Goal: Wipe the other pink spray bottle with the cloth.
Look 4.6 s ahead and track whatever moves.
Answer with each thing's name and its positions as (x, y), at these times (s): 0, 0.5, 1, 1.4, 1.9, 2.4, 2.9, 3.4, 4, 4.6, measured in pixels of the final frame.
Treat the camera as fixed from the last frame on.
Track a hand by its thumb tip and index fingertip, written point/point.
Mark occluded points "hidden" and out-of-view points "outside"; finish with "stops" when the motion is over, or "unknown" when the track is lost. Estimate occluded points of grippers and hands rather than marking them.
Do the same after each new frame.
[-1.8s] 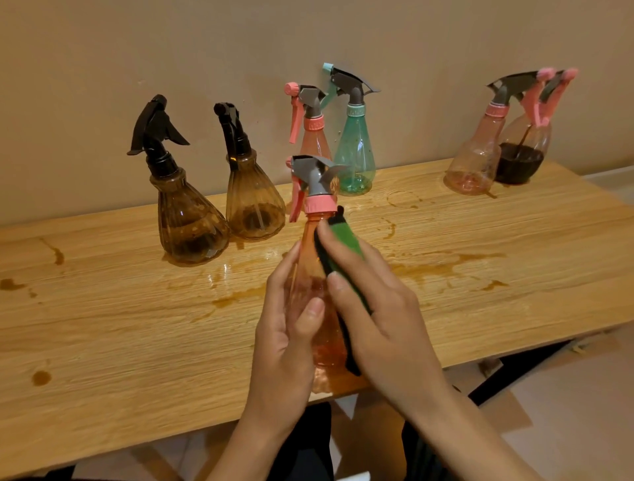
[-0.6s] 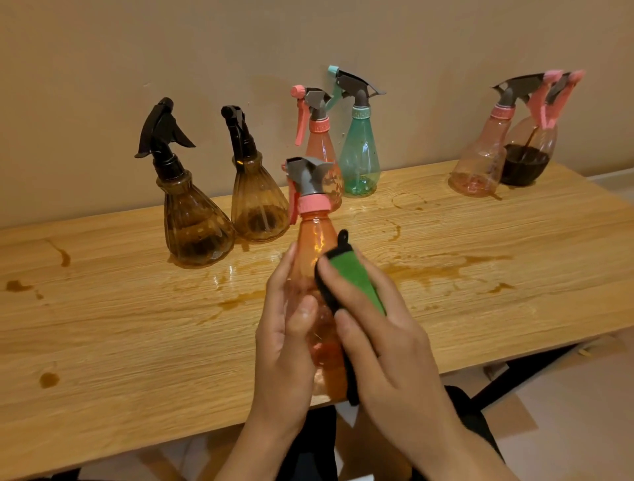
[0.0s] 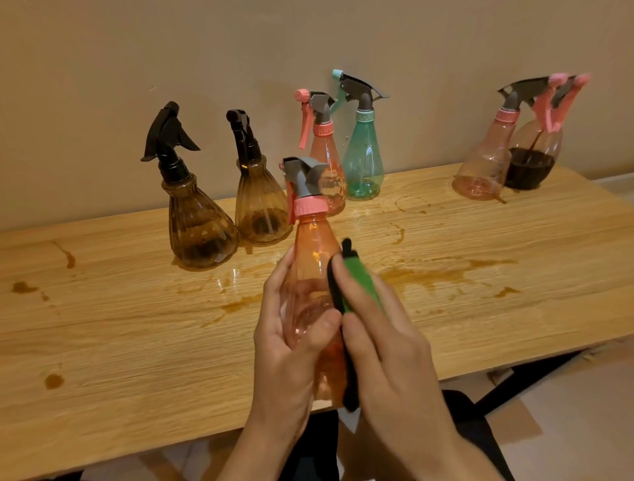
pink spray bottle: (314, 276) (325, 275) (328, 274) (328, 279) (343, 280) (311, 273) (311, 268) (310, 268) (317, 270) (306, 266)
green cloth with black trim: (357, 288) (362, 326) (369, 289) (357, 277) (373, 306) (345, 300) (348, 317) (347, 325) (357, 304) (350, 319)
left hand: (347, 314)/(304, 244) (368, 325)/(316, 243) (343, 303)/(314, 238) (345, 304)/(325, 244) (352, 312)/(332, 248) (322, 283)/(301, 236) (312, 292)/(293, 239) (313, 288)/(301, 238) (339, 298)/(317, 250) (325, 307)/(292, 245)
right hand: (344, 311)/(331, 258) (355, 290)/(353, 233) (354, 289)/(350, 248) (353, 283)/(339, 234) (370, 270)/(360, 226) (332, 303)/(335, 245) (332, 323)/(338, 266) (330, 347)/(334, 278) (339, 302)/(337, 248) (339, 329)/(319, 284)

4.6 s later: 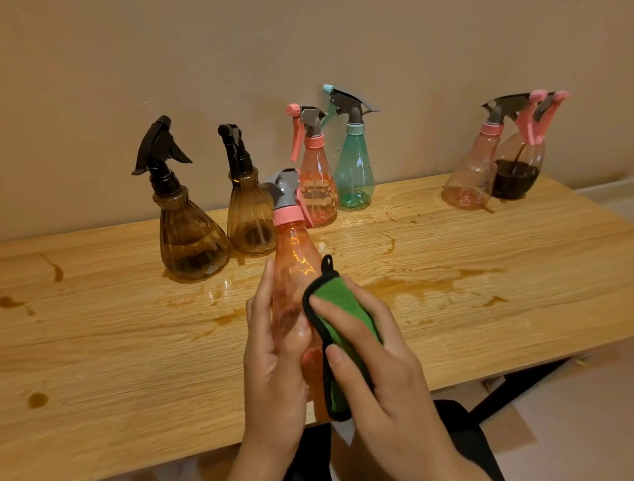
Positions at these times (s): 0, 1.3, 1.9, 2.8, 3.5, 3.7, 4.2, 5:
pink spray bottle: (296, 280) (328, 291) (326, 292) (316, 287) (326, 293) (309, 289) stops
green cloth with black trim: (340, 332) (360, 301) (356, 299) (352, 329) (354, 330) (341, 345) (341, 346) (341, 300)
left hand: (315, 321)/(282, 258) (339, 333)/(320, 261) (339, 325)/(325, 262) (313, 321)/(305, 257) (331, 320)/(329, 262) (307, 314)/(304, 259) (322, 314)/(296, 256) (329, 317)/(306, 261)
right hand: (329, 342)/(309, 298) (347, 302)/(347, 247) (344, 297)/(331, 248) (348, 324)/(345, 271) (342, 339)/(339, 280) (326, 357)/(320, 295) (326, 361)/(318, 300) (339, 300)/(329, 246)

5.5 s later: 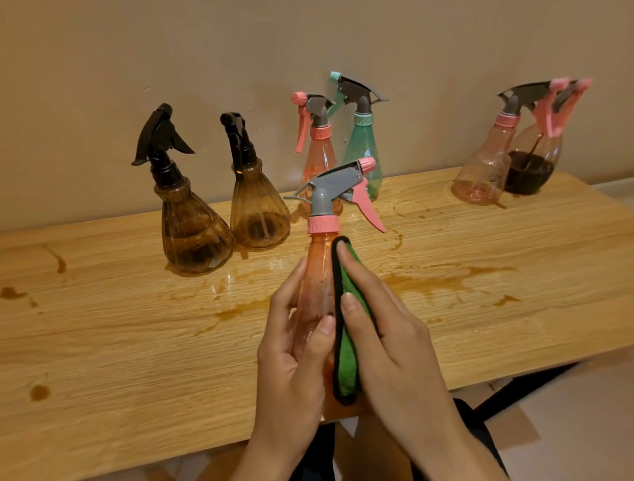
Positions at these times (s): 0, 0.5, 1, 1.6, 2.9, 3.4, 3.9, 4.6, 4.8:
pink spray bottle: (319, 291) (314, 292) (301, 289) (329, 294) (298, 283) (306, 288) (310, 288) (324, 282) (322, 284)
green cloth with black trim: (347, 307) (346, 314) (344, 350) (364, 330) (333, 331) (341, 332) (343, 318) (357, 314) (353, 321)
left hand: (334, 314)/(310, 256) (329, 319)/(306, 259) (297, 319)/(279, 257) (330, 322)/(322, 261) (304, 304)/(291, 259) (316, 308)/(300, 259) (316, 306)/(299, 258) (337, 322)/(310, 254) (347, 322)/(311, 253)
right hand: (344, 297)/(336, 241) (338, 315)/(332, 258) (334, 367)/(320, 300) (351, 334)/(351, 276) (323, 342)/(307, 290) (333, 345)/(318, 290) (337, 316)/(333, 258) (352, 306)/(351, 255) (348, 295)/(351, 235)

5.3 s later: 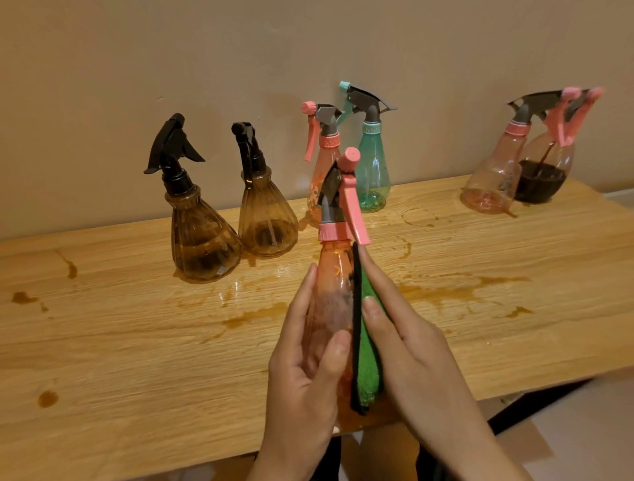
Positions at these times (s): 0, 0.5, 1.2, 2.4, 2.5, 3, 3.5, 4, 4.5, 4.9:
pink spray bottle: (334, 298) (331, 298) (321, 297) (318, 293) (316, 295) (312, 297) (320, 296) (327, 295) (339, 291) (325, 292)
green cloth with black trim: (365, 332) (361, 335) (358, 336) (352, 346) (352, 350) (345, 357) (356, 353) (360, 339) (378, 335) (358, 335)
left hand: (353, 332)/(322, 261) (346, 330)/(326, 264) (329, 321)/(310, 261) (331, 323)/(308, 265) (327, 321)/(303, 263) (324, 313)/(305, 265) (329, 325)/(308, 267) (333, 330)/(319, 267) (354, 337)/(324, 261) (347, 322)/(322, 263)
right hand: (364, 297)/(360, 239) (357, 302)/(355, 242) (354, 342)/(343, 283) (347, 358)/(331, 298) (344, 360)/(332, 302) (337, 370)/(330, 303) (345, 362)/(334, 303) (356, 323)/(354, 265) (369, 344)/(363, 285) (353, 342)/(342, 284)

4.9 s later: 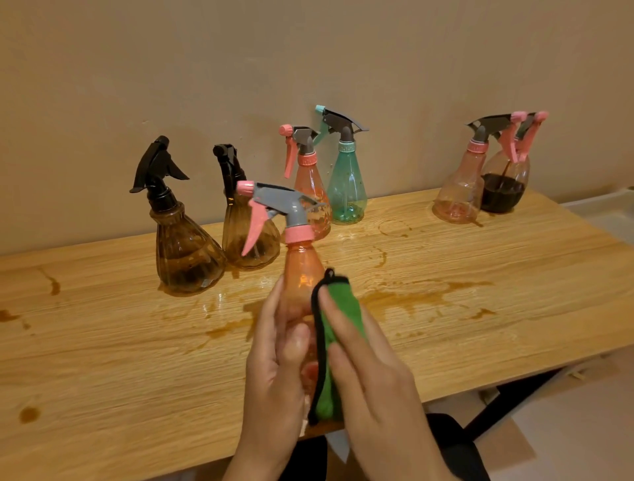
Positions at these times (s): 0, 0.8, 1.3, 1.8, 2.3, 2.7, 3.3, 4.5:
pink spray bottle: (300, 300) (315, 303) (308, 301) (303, 299) (310, 299) (316, 301) (297, 298) (306, 300)
green cloth with black trim: (329, 337) (337, 338) (336, 337) (337, 351) (337, 364) (340, 332) (325, 351) (332, 334)
left hand: (319, 326)/(298, 273) (334, 345)/(314, 277) (324, 335)/(303, 276) (337, 341)/(295, 273) (301, 321)/(296, 279) (344, 340)/(313, 278) (307, 331)/(291, 279) (338, 337)/(297, 276)
right hand: (325, 344)/(314, 291) (336, 318)/(337, 260) (338, 337)/(318, 289) (330, 356)/(320, 303) (328, 378)/(320, 317) (340, 321)/(339, 269) (319, 353)/(315, 297) (332, 317)/(332, 259)

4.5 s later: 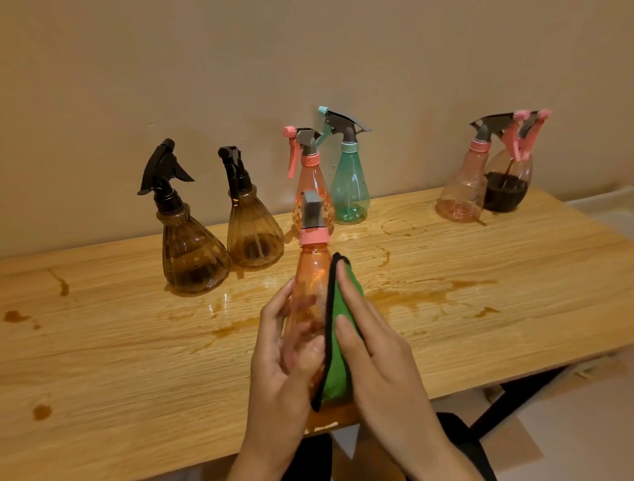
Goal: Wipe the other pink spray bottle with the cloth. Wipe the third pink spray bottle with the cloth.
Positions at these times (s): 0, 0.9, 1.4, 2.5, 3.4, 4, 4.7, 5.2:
pink spray bottle: (310, 299) (424, 222) (481, 200) (490, 197) stops
pink spray bottle with water: (311, 181) (311, 181) (311, 181) (311, 181) (311, 181) (314, 188) (408, 220) (317, 275)
green cloth with black trim: (336, 332) (541, 301) (557, 267) (518, 273) (502, 278) (505, 280) (492, 298) (354, 289)
left hand: (342, 335)/(301, 275) (476, 251)/(413, 210) (517, 227)/(466, 192) (456, 233)/(403, 207) (344, 213)/(288, 181) (336, 213)/(310, 209) (435, 265)/(398, 224) (339, 305)/(299, 237)
right hand: (336, 315)/(335, 258) (542, 272)/(520, 244) (548, 271)/(542, 249) (499, 283)/(504, 254) (481, 284)/(483, 254) (485, 287)/(487, 261) (485, 264)/(471, 237) (351, 287)/(342, 236)

